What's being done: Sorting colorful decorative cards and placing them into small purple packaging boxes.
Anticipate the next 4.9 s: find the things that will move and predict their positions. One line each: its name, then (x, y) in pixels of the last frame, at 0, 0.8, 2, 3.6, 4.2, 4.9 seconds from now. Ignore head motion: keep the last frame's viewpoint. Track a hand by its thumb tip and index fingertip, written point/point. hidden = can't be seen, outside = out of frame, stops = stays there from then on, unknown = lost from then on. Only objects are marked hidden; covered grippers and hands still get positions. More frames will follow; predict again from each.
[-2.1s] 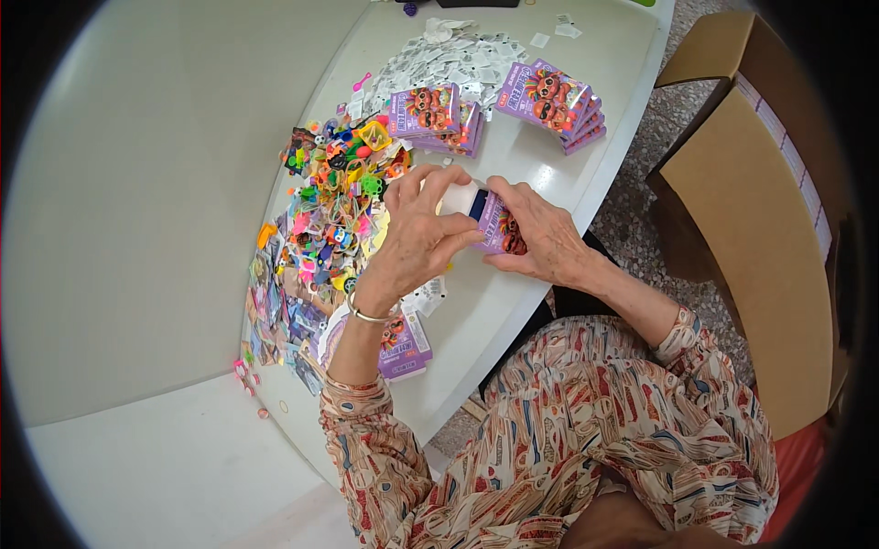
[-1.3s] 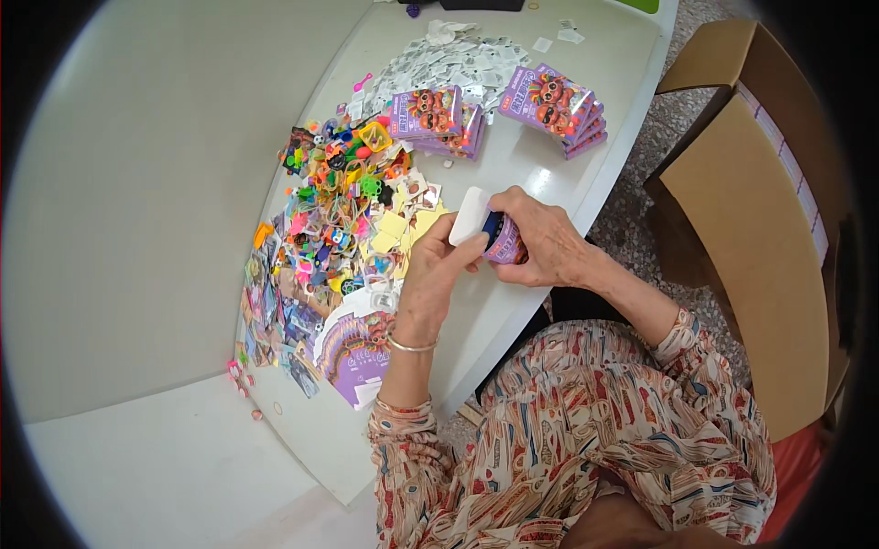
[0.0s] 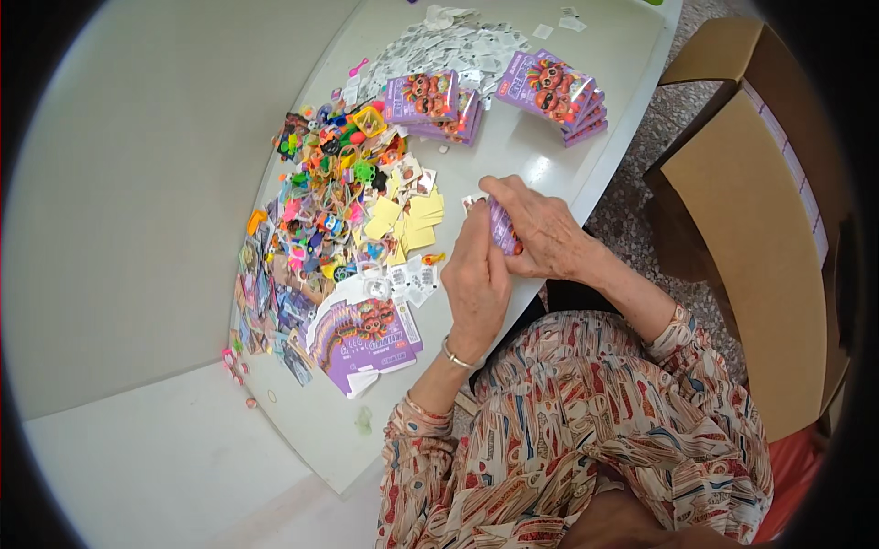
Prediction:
small purple packaging box: (504, 228) (530, 183) stops
small purple packaging box: (386, 331) (345, 351) (367, 337) (479, 313) (495, 315) (505, 316)
left hand: (491, 236)/(484, 206) (405, 313)/(354, 299) (439, 349)/(406, 324) (470, 297)/(455, 264) (462, 294)/(463, 272) (480, 309)/(470, 278)
right hand: (497, 248)/(486, 181) (496, 210)/(486, 150) (420, 344)/(423, 279) (496, 321)/(505, 280) (498, 311)/(508, 285) (499, 309)/(516, 282)

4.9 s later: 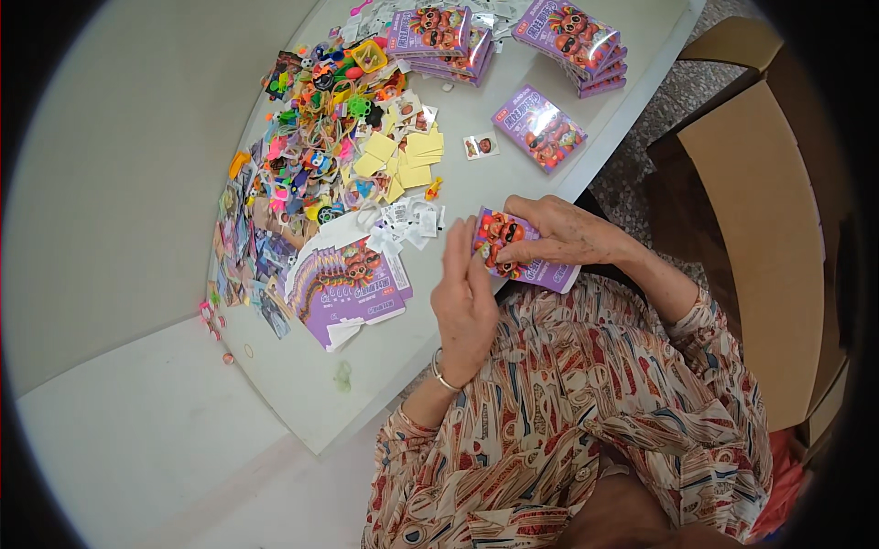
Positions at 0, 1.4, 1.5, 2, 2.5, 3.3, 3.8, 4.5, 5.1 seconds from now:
small purple packaging box: (523, 251) (549, 214) (545, 216) (507, 218) (520, 215) (550, 213) (568, 217) (547, 212) (486, 240)
small white packet: hidden (421, 209) (416, 208) (434, 213) (487, 190) hidden hidden hidden hidden
small cartoon sticker: (481, 144) (481, 144) (481, 144) (481, 144) (481, 144) (481, 144) (488, 167) (513, 209) hidden
small white printed tag: hidden hidden hidden hidden hidden hidden (401, 232) (389, 228) (446, 231)
left hand: (477, 256)/(468, 221) (441, 221)/(404, 198) (436, 219)/(403, 199) (439, 214)/(425, 196) (477, 199)/(471, 171) (459, 156)/(455, 143) (488, 156)/(478, 156) (420, 242)/(417, 233) (455, 257)/(459, 241)
right hand: (499, 256)/(517, 230) (541, 266)/(558, 161) (539, 265)/(556, 163) (521, 259)/(523, 176) (525, 262)/(540, 174) (546, 251)/(570, 170) (564, 261)/(590, 182) (544, 251)/(568, 168) (499, 271)/(487, 198)

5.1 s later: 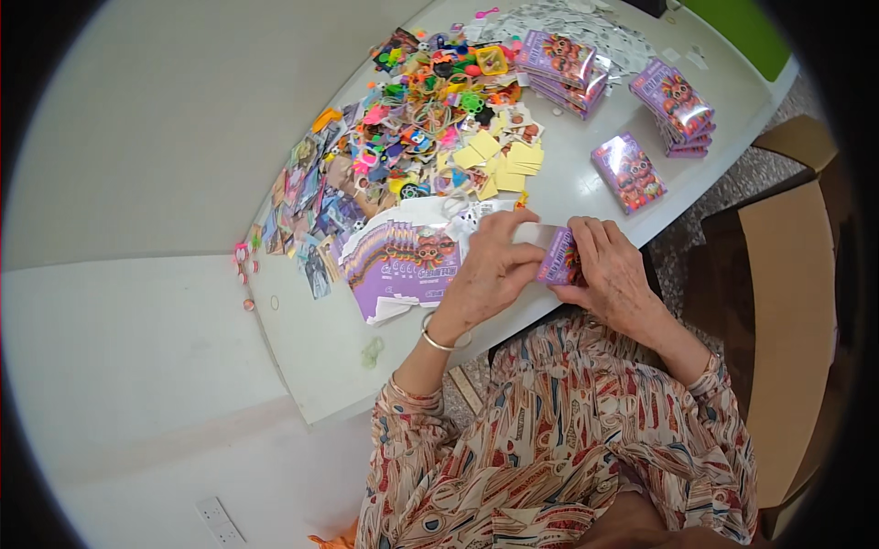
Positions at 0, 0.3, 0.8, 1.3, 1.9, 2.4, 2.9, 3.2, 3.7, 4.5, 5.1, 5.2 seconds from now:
small purple packaging box: (560, 258) (579, 227) (588, 235) (570, 238) (558, 235) (564, 235) (560, 236) (560, 236) (555, 231) stops
decorative picture card: hidden (306, 246) (319, 253) (320, 267) (542, 222) (577, 214) (559, 226) (559, 227) (554, 217) hidden hidden hidden
pale pink plastic bracelet toy: hidden hidden hidden hidden (467, 200) (467, 200) (467, 200) (461, 196) (510, 164) (591, 203) (575, 223) (575, 220)
left hand: (531, 265)/(539, 251) (437, 213)/(445, 199) (331, 259)/(313, 253) (307, 245)/(305, 241) (475, 253)/(475, 239) (534, 255)/(551, 232) (460, 186)/(442, 170) (444, 181)/(437, 170) (448, 160)/(448, 149) (545, 225)/(541, 220) (533, 233)/(525, 216) (531, 235)/(525, 214)
right hand: (562, 290)/(574, 221) (560, 264)/(587, 201) (567, 261)/(589, 200) (557, 264)/(581, 202) (545, 265)/(575, 203) (549, 269)/(579, 207) (547, 269)/(579, 207) (546, 267)/(580, 206) (540, 262)/(575, 200) (548, 262)/(573, 188) (549, 264)/(565, 197) (552, 263)/(570, 195)

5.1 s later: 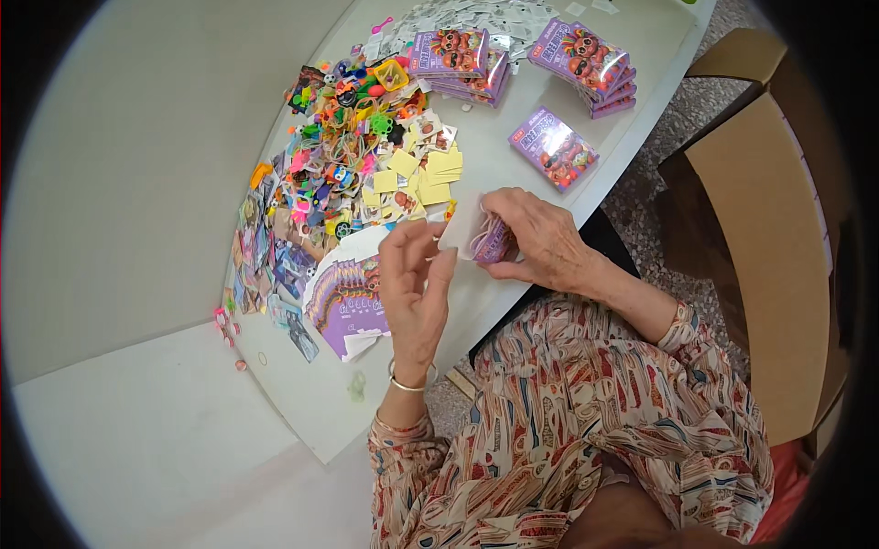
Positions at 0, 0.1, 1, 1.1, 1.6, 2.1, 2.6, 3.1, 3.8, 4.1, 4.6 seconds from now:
small purple packaging box: (492, 237) (491, 231) (502, 242) (504, 241) (507, 243) (508, 244) (520, 230) (537, 214) (554, 154) stops
left hand: (458, 247)/(447, 231) (458, 248)/(449, 227) (472, 235)/(468, 214) (476, 239)/(471, 215) (478, 253)/(477, 222) (487, 260)/(482, 228) (527, 257)/(504, 203) (525, 215)/(498, 172) (562, 186)/(535, 114) (563, 183)/(542, 107) (573, 180)/(541, 103)
right hand: (493, 266)/(485, 198) (495, 264)/(489, 195) (500, 272)/(498, 199) (500, 272)/(500, 197) (502, 274)/(507, 191) (496, 274)/(503, 202) (520, 257)/(529, 185) (563, 202)/(599, 135) (587, 163)/(584, 144) (588, 162)/(583, 143) (568, 162)/(580, 144)

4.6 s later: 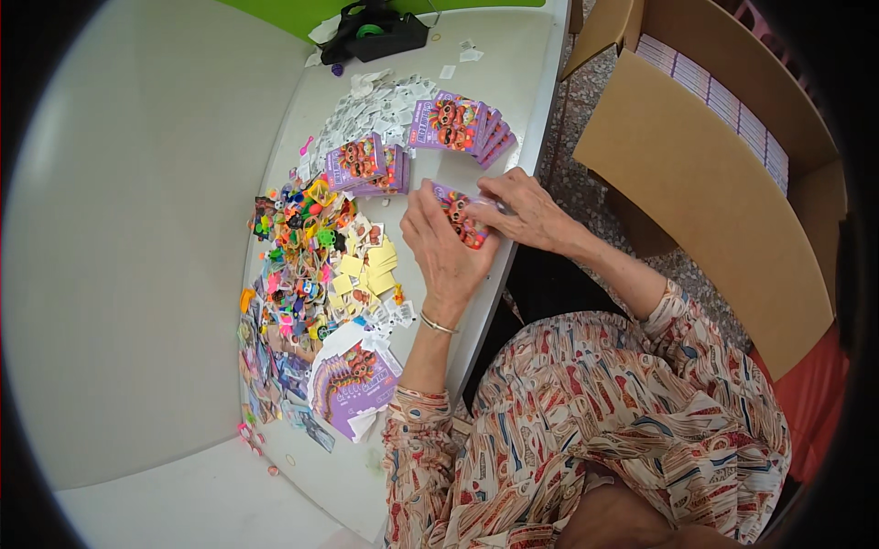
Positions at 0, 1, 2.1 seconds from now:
small purple packaging box: hidden (450, 233) (799, 190)
small purple packaging box: (461, 215) (440, 221) (782, 179)
left hand: (487, 229)/(428, 181) (454, 245)/(425, 213) (461, 130)/(501, 79)
right hand: (473, 217)/(484, 195) (464, 251)/(441, 200) (794, 207)/(807, 147)

